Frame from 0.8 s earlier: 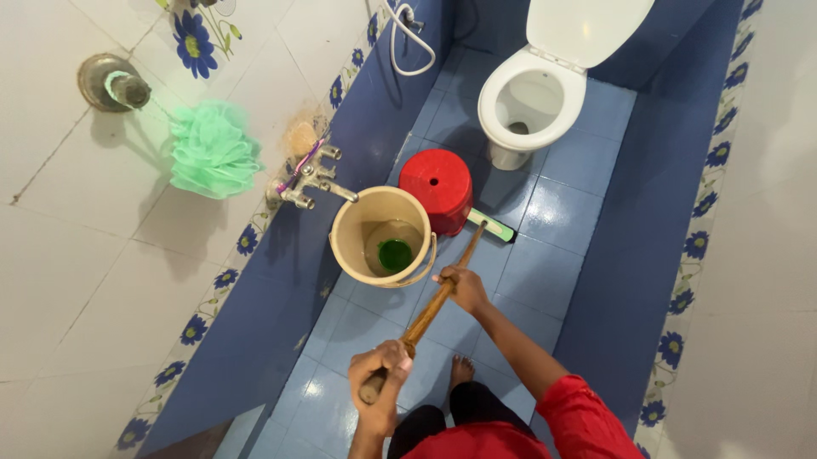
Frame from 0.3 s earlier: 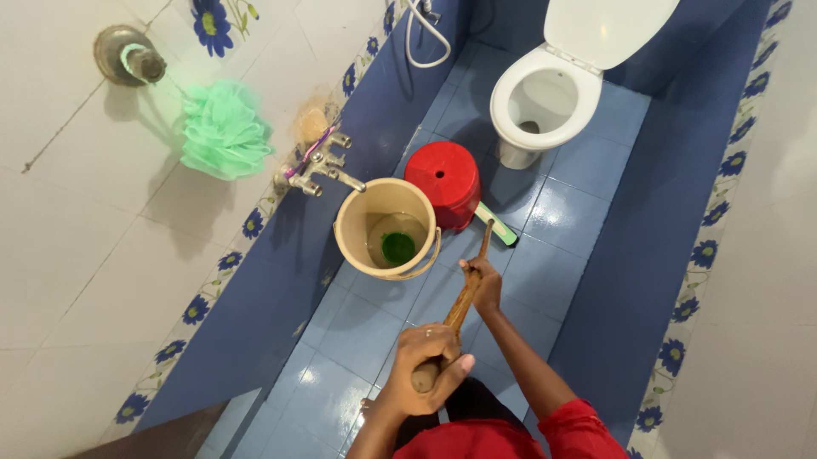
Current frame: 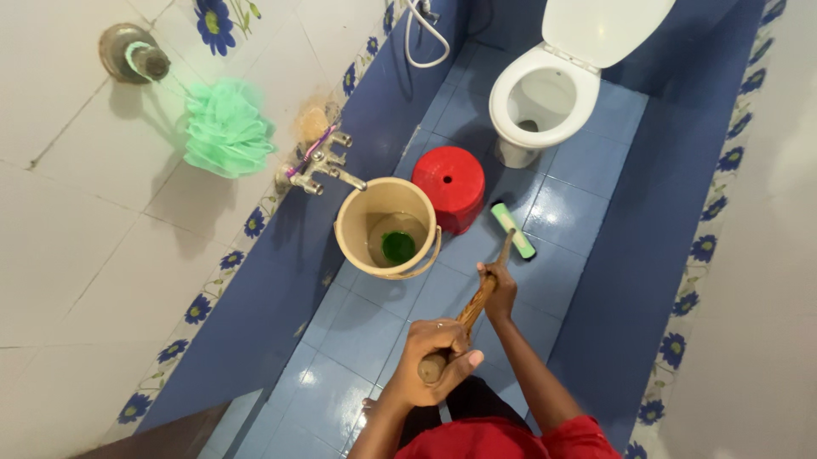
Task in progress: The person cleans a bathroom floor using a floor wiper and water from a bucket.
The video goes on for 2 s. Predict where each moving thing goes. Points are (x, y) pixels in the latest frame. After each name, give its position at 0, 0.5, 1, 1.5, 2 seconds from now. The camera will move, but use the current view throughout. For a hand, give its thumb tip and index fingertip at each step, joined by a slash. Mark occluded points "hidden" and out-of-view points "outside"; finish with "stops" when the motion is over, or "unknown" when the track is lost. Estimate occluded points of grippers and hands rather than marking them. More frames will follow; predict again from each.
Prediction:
floor wiper with wooden handle and green head: (483, 296) (493, 315) (421, 294) (449, 262) (516, 194)
left hand: (475, 355)/(445, 361) (480, 357)/(450, 368) (470, 307)/(444, 318) (493, 288)/(447, 287) (550, 222)/(502, 212)
right hand: (478, 267)/(485, 269) (480, 300)/(492, 303) (435, 268)/(436, 262) (452, 245)/(454, 231) (450, 210)/(454, 188)

